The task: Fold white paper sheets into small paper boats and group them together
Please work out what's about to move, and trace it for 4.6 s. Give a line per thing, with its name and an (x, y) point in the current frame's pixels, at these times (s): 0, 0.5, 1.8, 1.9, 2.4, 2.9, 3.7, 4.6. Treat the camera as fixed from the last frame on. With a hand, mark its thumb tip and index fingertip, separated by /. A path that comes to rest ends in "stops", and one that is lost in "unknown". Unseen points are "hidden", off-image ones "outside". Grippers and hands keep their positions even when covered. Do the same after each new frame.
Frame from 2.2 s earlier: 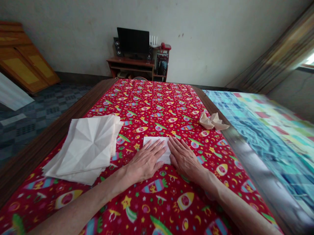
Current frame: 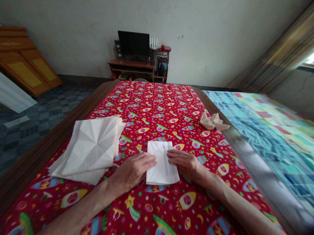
folded white paper sheet: (161, 161) (161, 152) (161, 153) (163, 152) (161, 151) (160, 151) (160, 152) (160, 153)
left hand: (150, 168)/(158, 165) (151, 159)/(150, 163) (153, 154)/(157, 142) (156, 159)/(166, 153) (163, 169)/(171, 157) (165, 170)/(170, 156) (157, 171)/(165, 161) (143, 172)/(150, 164)
right hand: (176, 163)/(168, 163) (174, 160)/(171, 161) (173, 155)/(174, 156) (172, 155)/(173, 156) (172, 154)/(173, 155) (163, 169)/(162, 150) (170, 181)/(164, 159) (179, 175)/(171, 162)

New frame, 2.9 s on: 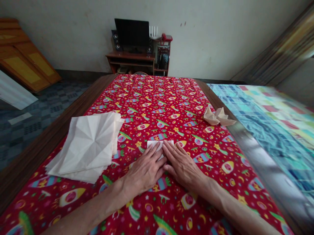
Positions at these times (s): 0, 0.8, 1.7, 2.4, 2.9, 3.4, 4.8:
left hand: (166, 168)/(171, 154) (157, 169)/(166, 159) (142, 170)/(150, 162) (154, 158)/(158, 141) (155, 153)/(160, 133) (158, 164)/(163, 162) (161, 167)/(160, 171)
right hand: (164, 168)/(162, 148) (171, 180)/(165, 157) (180, 174)/(172, 160) (172, 159)/(175, 145) (176, 154)/(178, 156) (171, 158)/(173, 163) (174, 161)/(172, 163)

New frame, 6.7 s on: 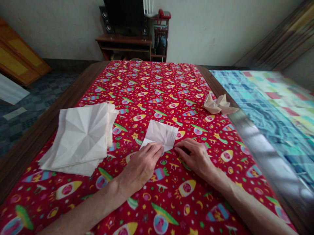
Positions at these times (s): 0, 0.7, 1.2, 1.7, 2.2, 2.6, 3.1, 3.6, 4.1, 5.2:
left hand: (154, 157)/(166, 149) (158, 150)/(164, 146) (159, 148)/(157, 144) (159, 146)/(155, 147) (159, 145)/(154, 147) (159, 146)/(154, 147) (158, 146)/(155, 139) (162, 166)/(167, 151) (154, 167)/(161, 154) (148, 144)/(156, 141)
right hand: (176, 148)/(175, 149) (178, 153)/(173, 152) (175, 158)/(169, 152) (175, 157)/(169, 151) (175, 157)/(169, 153) (176, 155)/(171, 153) (171, 156)/(168, 152) (170, 157)/(167, 154) (170, 156)/(166, 152) (175, 153)/(171, 146)

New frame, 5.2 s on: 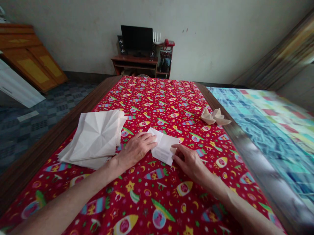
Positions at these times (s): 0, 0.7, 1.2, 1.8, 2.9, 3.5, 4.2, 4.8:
folded white paper sheet: (164, 146) (162, 146) (160, 142) stops
left hand: (151, 147)/(158, 145) (140, 158)/(157, 150) (143, 159)/(158, 151) (153, 152)/(154, 154) (155, 151)/(160, 145) (156, 155)/(159, 147) (156, 155)/(156, 154) (153, 164)/(159, 151)
right hand: (174, 156)/(171, 149) (168, 163)/(163, 160) (163, 147)/(168, 155) (163, 146)/(168, 152) (161, 145)/(166, 148) (164, 144)/(166, 147) (164, 162)/(155, 151) (172, 157)/(157, 145)

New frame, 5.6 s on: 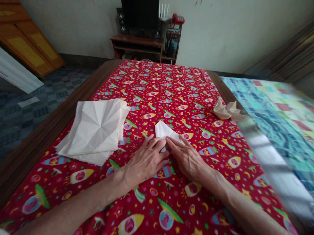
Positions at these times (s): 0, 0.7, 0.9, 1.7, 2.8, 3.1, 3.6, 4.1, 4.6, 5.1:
folded white paper sheet: (167, 135) (169, 137) (169, 137) (171, 140) (169, 139) stops
left hand: (168, 161)/(170, 154) (157, 160)/(167, 150) (156, 160)/(166, 150) (166, 144)/(170, 139) (165, 140)/(171, 122) (165, 138)/(166, 128) (163, 132)/(161, 133) (157, 138)/(162, 137) (170, 156)/(174, 141) (160, 151)/(165, 138)
right hand: (178, 155)/(165, 141) (169, 169)/(164, 150) (169, 173)/(167, 151) (178, 147)/(184, 139) (182, 140)/(184, 142) (182, 136)/(180, 134) (179, 135)/(178, 138) (180, 144)/(176, 142) (177, 154)/(172, 141) (182, 157)/(179, 141)

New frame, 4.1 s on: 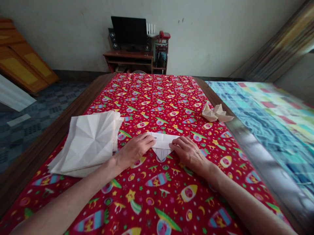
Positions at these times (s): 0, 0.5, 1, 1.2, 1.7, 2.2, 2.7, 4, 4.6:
folded white paper sheet: (162, 144) (163, 142) (163, 144) (163, 145) (163, 144) (163, 144) (165, 135) (162, 140) (162, 140)
left hand: (151, 146)/(156, 144) (164, 163)/(167, 147) (154, 158)/(159, 145) (149, 155)/(154, 145) (157, 143)/(160, 132) (158, 144)/(154, 138) (156, 130)/(155, 132) (150, 140)/(146, 142) (159, 154)/(168, 144)
right hand: (173, 149)/(169, 147) (171, 160)/(165, 147) (176, 162)/(172, 147) (180, 156)/(174, 148) (172, 145)/(172, 134) (171, 146)/(173, 135) (175, 134)/(176, 137) (175, 142)/(179, 148) (174, 143)/(179, 148)

